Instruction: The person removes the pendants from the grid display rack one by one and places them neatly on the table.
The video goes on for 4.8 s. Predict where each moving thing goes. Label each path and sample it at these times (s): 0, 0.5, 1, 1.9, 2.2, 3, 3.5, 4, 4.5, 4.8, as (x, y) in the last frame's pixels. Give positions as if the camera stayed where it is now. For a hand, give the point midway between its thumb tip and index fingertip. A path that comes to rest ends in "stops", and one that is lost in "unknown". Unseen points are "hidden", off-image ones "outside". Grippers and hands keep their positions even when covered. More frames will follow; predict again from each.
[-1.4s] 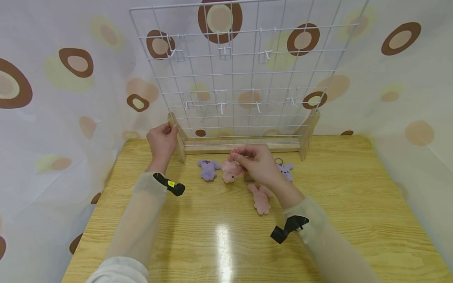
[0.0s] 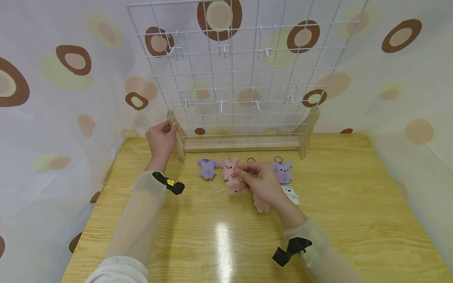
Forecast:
pink plush bunny pendant: (235, 186) (234, 196) (235, 205) (233, 204) (234, 203) (229, 202) stops
right hand: (241, 171) (239, 181) (239, 189) (235, 183) (233, 180) (229, 176) stops

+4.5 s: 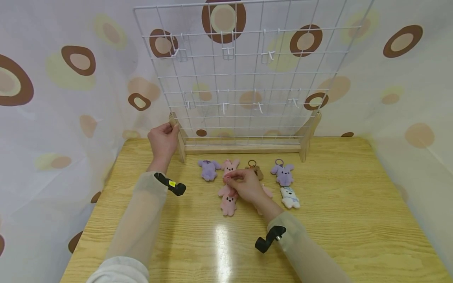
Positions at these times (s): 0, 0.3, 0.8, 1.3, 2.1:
right hand: (230, 177) (231, 177) (234, 176) (237, 174) (246, 167)

